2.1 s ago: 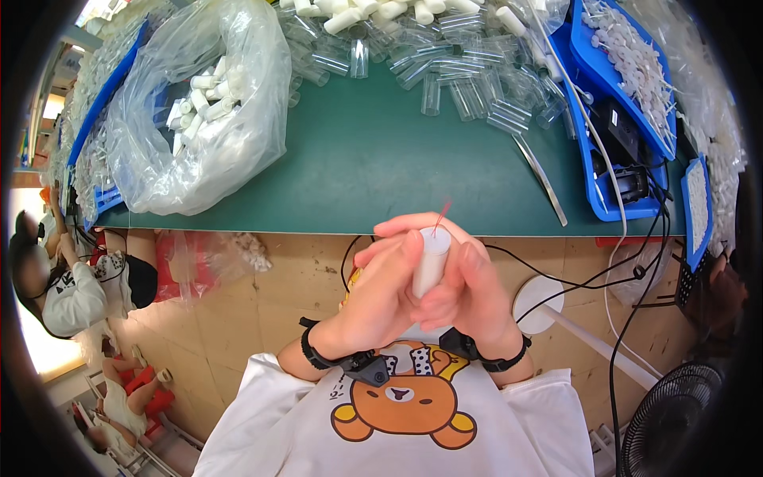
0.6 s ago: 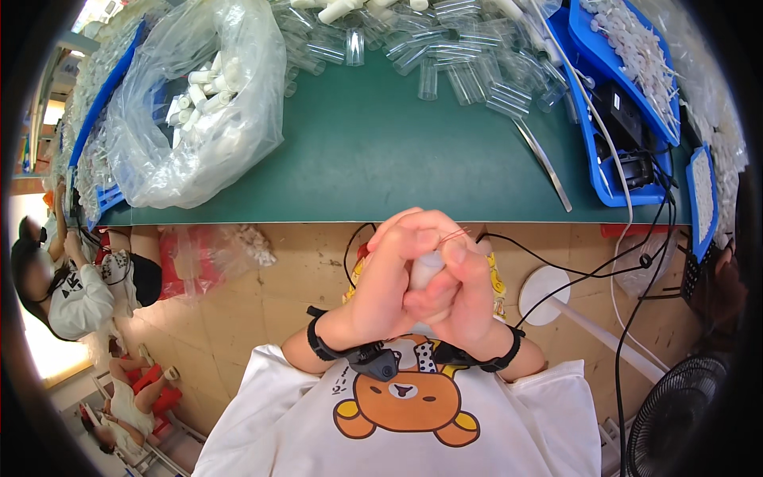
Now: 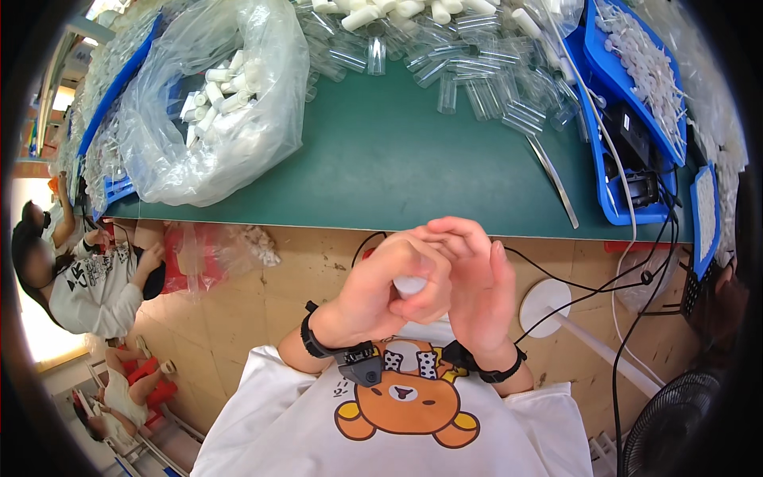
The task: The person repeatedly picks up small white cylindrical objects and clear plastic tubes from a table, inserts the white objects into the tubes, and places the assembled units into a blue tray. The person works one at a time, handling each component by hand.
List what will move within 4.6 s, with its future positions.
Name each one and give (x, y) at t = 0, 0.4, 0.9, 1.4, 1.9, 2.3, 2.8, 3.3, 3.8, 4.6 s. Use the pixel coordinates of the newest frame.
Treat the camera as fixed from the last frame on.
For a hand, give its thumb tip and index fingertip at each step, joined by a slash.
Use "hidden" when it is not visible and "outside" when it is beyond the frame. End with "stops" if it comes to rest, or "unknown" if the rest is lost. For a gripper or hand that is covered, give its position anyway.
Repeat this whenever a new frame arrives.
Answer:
assembled white cylinder in capped clear tube: (410, 283) (171, 99) hidden hidden hidden hidden hidden hidden hidden hidden
white cylinder: (526, 23) (526, 23) (526, 23) (527, 5) (434, 149) (437, 146) (457, 155) (432, 157) (437, 202) (459, 214)
translucent cap with stem and wires: hidden hidden hidden hidden hidden hidden (610, 26) (563, 104) (480, 205) (483, 214)
left hand: (419, 254)/(394, 305) (124, 99)/(181, 69) (406, 177)/(414, 155) (454, 183)/(457, 150) (451, 151)/(441, 119) (445, 155)/(443, 111) (459, 169)/(456, 144) (430, 157)/(438, 129) (427, 221)/(436, 193) (440, 222)/(454, 199)
right hand: (498, 238)/(433, 220) (539, 236)/(493, 220) (495, 122)/(502, 101) (521, 10)/(536, 14) (565, 66)/(572, 51) (619, 37)/(615, 31) (617, 47)/(611, 38) (588, 103)/(566, 83) (483, 227)/(476, 184) (479, 238)/(479, 191)

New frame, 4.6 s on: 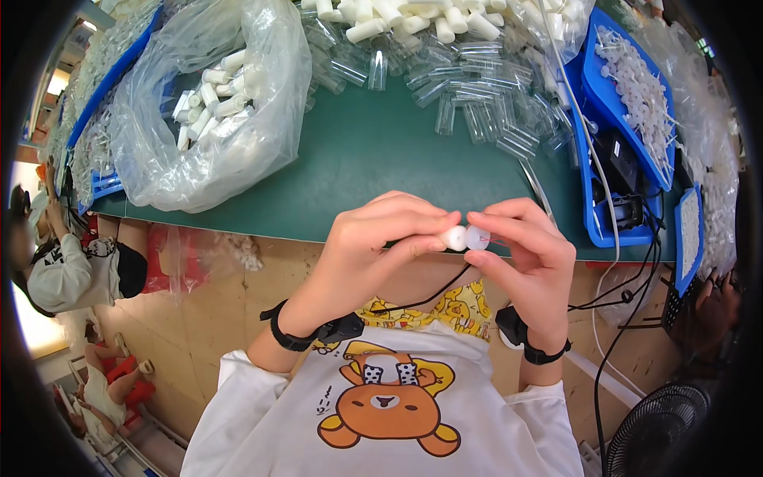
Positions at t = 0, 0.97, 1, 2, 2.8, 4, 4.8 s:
translucent cap with stem and wires: (476, 237) (531, 249) (531, 248) (509, 245) (515, 250) (486, 238) (476, 234)
left hand: (434, 243)/(448, 221) (433, 239)/(446, 214) (434, 240)/(447, 213) (435, 249)/(454, 215) (436, 255)/(448, 227) (442, 234)/(441, 218) (454, 243)/(466, 205)
right hand: (471, 260)/(473, 216) (518, 261)/(541, 229) (516, 263)/(539, 230) (497, 258)/(512, 230) (501, 262)/(515, 245) (475, 253)/(488, 223) (463, 250)/(478, 218)

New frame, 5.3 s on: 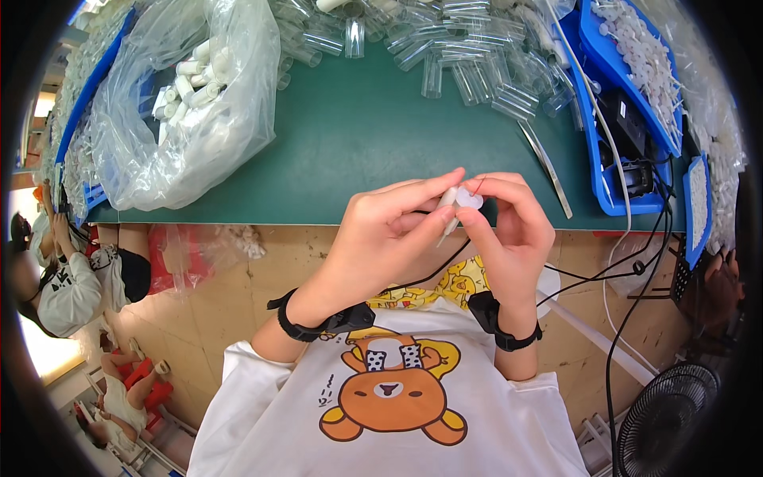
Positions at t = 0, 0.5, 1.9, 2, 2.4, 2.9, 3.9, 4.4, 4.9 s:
white cylinder: (448, 200) (453, 201) (618, 243) (613, 245) (590, 223) (490, 146) (449, 150) (440, 161) (424, 178)
translucent cap with stem and wires: (470, 199) (469, 187) hidden hidden (610, 223) (524, 143) (477, 140) (466, 154) (450, 170)
clear plastic tube: hidden hidden hidden hidden hidden (407, 151) (412, 167) (415, 174) (419, 180)
left hand: (446, 215)/(459, 171) (452, 215)/(446, 183) (411, 39)/(392, 12) (406, 24)/(395, 2) (392, 18)/outside (407, 167)/(410, 146) (435, 182)/(425, 165) (439, 186)/(428, 166) (436, 195)/(428, 174)
right hand: (456, 215)/(471, 184) (474, 199)/(479, 174) (639, 238)/(624, 235) (635, 238)/(618, 235) (614, 232)/(599, 214) (497, 142)/(495, 123) (446, 147)/(450, 129) (442, 172)/(441, 141) (443, 190)/(435, 159)

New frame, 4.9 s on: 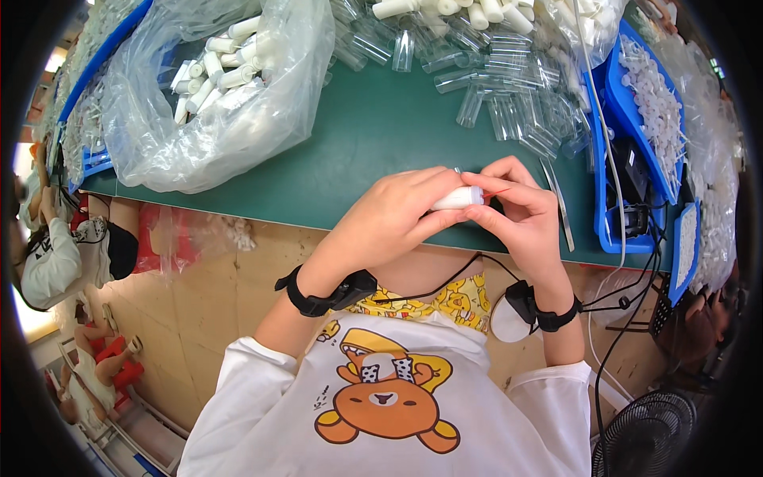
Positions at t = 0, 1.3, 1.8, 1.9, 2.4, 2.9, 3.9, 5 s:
white cylinder: (452, 199) (437, 218) (431, 222) (429, 223) (427, 225) (426, 221) (438, 218) (435, 212)
translucent cap with stem and wires: (477, 196) (460, 210) (458, 214) (457, 216) (454, 217) (452, 213) (463, 214) (464, 209)
clear plastic tube: (447, 200) (435, 219) (430, 223) (428, 224) (426, 226) (425, 222) (436, 219) (433, 213)
left hand: (462, 217)/(455, 196) (459, 233)/(448, 212) (450, 235)/(437, 228) (451, 236)/(437, 227) (451, 241)/(436, 228) (450, 238)/(436, 224) (452, 234)/(442, 205) (453, 218)/(450, 205)
right hand: (468, 213)/(465, 183) (473, 214)/(466, 203) (483, 220)/(468, 206) (481, 223)/(467, 207) (479, 220)/(465, 208) (477, 215)/(466, 206) (480, 218)/(469, 208) (484, 215)/(471, 200)

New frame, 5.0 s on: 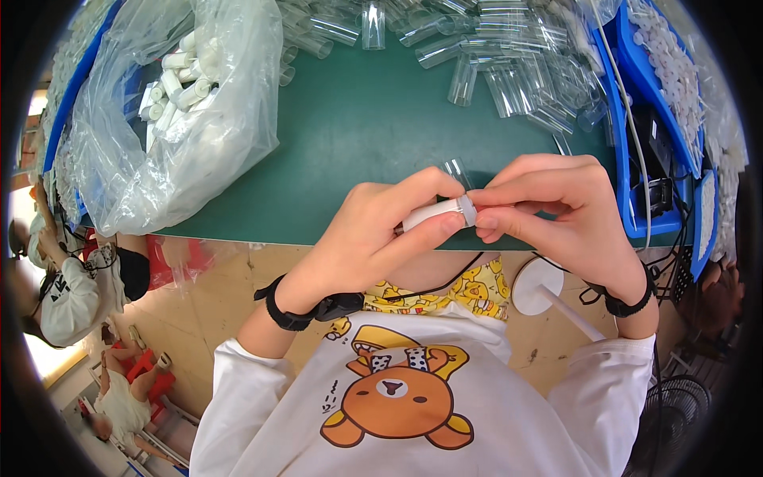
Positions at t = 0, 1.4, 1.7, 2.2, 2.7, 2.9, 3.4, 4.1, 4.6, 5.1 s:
white cylinder: (433, 216) (427, 215) (428, 222) (429, 221) (435, 207) (441, 202) (436, 283) (425, 269) (417, 261) (413, 260)
translucent cap with stem and wires: (467, 210) (461, 205) (461, 214) (458, 210) (463, 195) (465, 181) (449, 255) (424, 255) (416, 246) (413, 249)
clear plastic tube: (430, 217) (426, 216) (427, 223) (428, 222) (433, 208) (440, 203) (434, 286) (425, 271) (417, 263) (413, 262)
left hand: (454, 222)/(450, 205) (450, 231)/(440, 191) (452, 239)/(442, 205) (447, 234)/(441, 205) (443, 218)/(451, 170) (438, 214)/(458, 148) (428, 287)/(442, 226) (426, 266)/(428, 244) (435, 263)/(438, 256) (429, 265)/(430, 261)
right hand: (491, 217)/(475, 199) (496, 213)/(477, 194) (498, 214)/(477, 207) (498, 212)/(471, 205) (505, 198)/(479, 183) (515, 208)/(497, 169) (455, 284)/(460, 237) (418, 285)/(405, 249) (406, 283)/(405, 261) (396, 272)/(395, 249)

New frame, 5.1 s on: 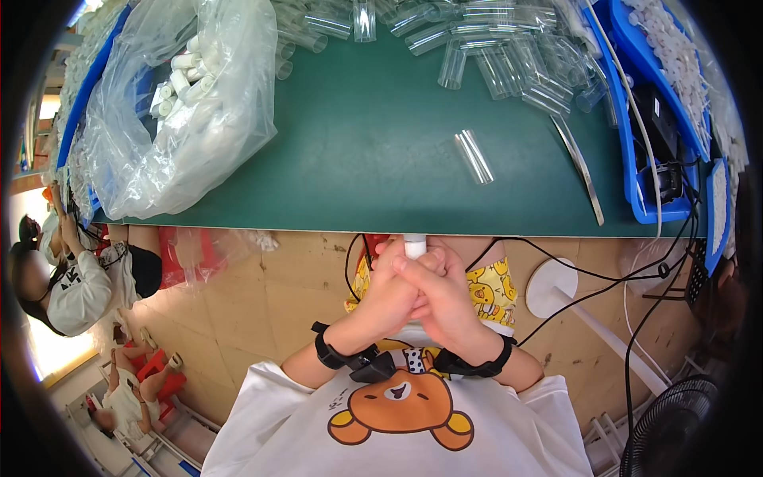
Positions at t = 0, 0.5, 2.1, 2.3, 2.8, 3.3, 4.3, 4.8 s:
white cylinder: (415, 250) (413, 244) (415, 256) (417, 252) (420, 248) (419, 257) (399, 378) (403, 387)
translucent cap with stem and wires: (415, 238) (413, 235) (419, 238) (421, 237) (421, 237) (421, 243) (434, 355) (423, 359)
clear plastic tube: (415, 252) (413, 245) (415, 257) (417, 253) (420, 249) (419, 258) (399, 378) (403, 387)
left hand: (431, 256)/(433, 252) (432, 254)/(445, 237) (429, 260)/(429, 243) (435, 256)/(435, 247) (437, 247)/(432, 251) (441, 261)/(441, 243) (419, 402)/(413, 356) (354, 470)/(415, 358)
right hand: (396, 260)/(395, 239) (399, 248)/(387, 236) (417, 249)/(398, 230) (406, 249)/(400, 225) (403, 257)/(392, 232) (400, 280)/(405, 241) (372, 409)/(435, 362) (391, 407)/(438, 359)

